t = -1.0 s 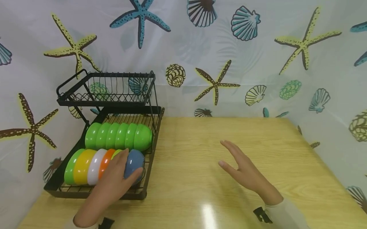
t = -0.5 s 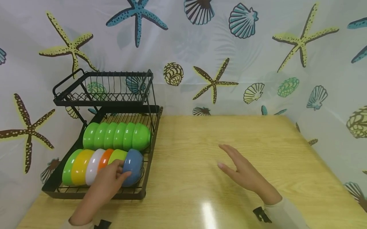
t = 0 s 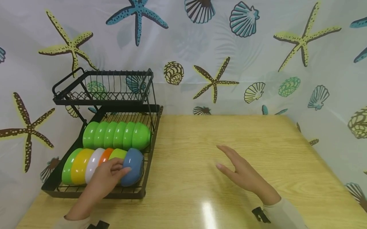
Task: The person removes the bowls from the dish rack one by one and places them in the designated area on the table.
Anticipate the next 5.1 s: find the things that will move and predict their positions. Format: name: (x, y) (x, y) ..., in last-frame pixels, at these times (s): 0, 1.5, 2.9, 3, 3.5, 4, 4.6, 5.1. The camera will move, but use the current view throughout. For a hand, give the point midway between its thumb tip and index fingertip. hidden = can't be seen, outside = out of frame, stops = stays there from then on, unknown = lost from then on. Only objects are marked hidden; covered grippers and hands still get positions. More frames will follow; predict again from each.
blue bowl: (133, 167) (177, 162) (193, 169) (193, 167) (196, 150) (198, 143) (194, 140) (194, 140)
left hand: (133, 162) (171, 164) (186, 179) (185, 178) (171, 166) (158, 162) stops

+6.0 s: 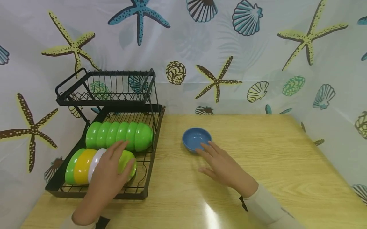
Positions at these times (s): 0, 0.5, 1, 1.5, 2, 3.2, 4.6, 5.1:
lime green bowl: (127, 164) (127, 164) (126, 165) (126, 165) (126, 165) (143, 161) (192, 178) (195, 177)
left hand: (136, 148) (125, 152) (124, 159) (124, 162) (124, 164) (139, 163) (184, 188) (187, 191)
right hand: (198, 157) (201, 160) (205, 163) (210, 167) (213, 166) (213, 165) (204, 186) (210, 186)

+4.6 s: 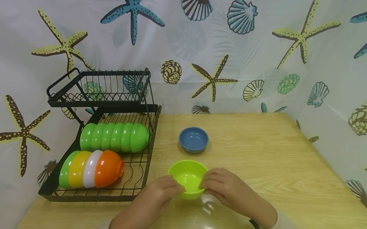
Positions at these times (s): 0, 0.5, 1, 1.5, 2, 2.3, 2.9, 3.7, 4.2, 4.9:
lime green bowl: (188, 179) (191, 178) (211, 152) (229, 140) stops
left hand: (181, 189) (184, 192) (170, 165) (161, 163) (160, 165) unknown
right hand: (201, 187) (207, 186) (219, 166) (232, 150) (229, 148) (229, 148) (229, 146) (219, 154) (215, 163) (215, 167)

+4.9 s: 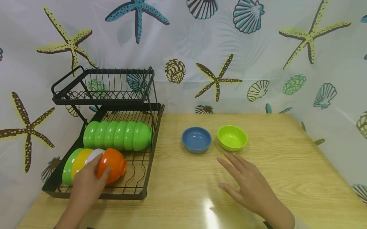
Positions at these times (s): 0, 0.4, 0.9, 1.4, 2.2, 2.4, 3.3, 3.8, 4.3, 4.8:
orange bowl: (112, 166) (113, 166) (113, 167) (115, 165) (130, 160) (141, 161) (180, 168) (189, 174) (193, 177) (198, 178)
left hand: (111, 158) (112, 161) (112, 162) (113, 160) (129, 161) (137, 164) (176, 182) (185, 187) (189, 193) (193, 189)
right hand: (218, 168) (217, 169) (217, 169) (216, 170) (218, 169) (219, 168) (214, 169) (206, 181) (203, 190) (210, 191)

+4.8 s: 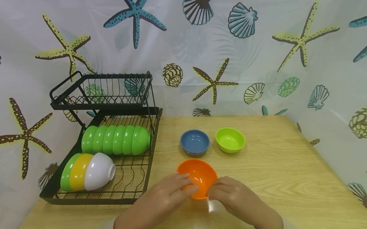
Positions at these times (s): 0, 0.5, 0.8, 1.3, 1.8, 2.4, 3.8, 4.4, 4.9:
orange bowl: (197, 179) (220, 159) (239, 147) (263, 136) (267, 139) stops
white bowl: (99, 171) (99, 171) (99, 171) (99, 171) (99, 171) (99, 171) (99, 171) (99, 171) (105, 165)
left hand: (193, 190) (175, 171) (166, 166) (162, 167) (161, 168) (159, 167) (128, 153) (111, 158) (106, 161)
right hand: (209, 193) (228, 176) (243, 164) (259, 149) (263, 148) (263, 149) (237, 158) (225, 169) (222, 172)

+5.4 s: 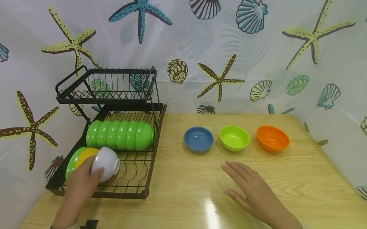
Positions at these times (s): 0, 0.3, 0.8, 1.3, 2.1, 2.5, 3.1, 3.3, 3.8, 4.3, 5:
white bowl: (106, 164) (105, 165) (105, 166) (108, 164) (126, 159) (148, 172) (180, 184) (188, 187) (193, 193) (193, 192) (199, 175)
left hand: (106, 160) (104, 161) (103, 162) (105, 160) (123, 156) (143, 167) (172, 188) (178, 194) (183, 202) (185, 203) (169, 175)
right hand: (222, 174) (221, 176) (221, 177) (220, 178) (220, 178) (217, 175) (213, 179) (210, 185) (209, 197) (213, 201) (214, 183)

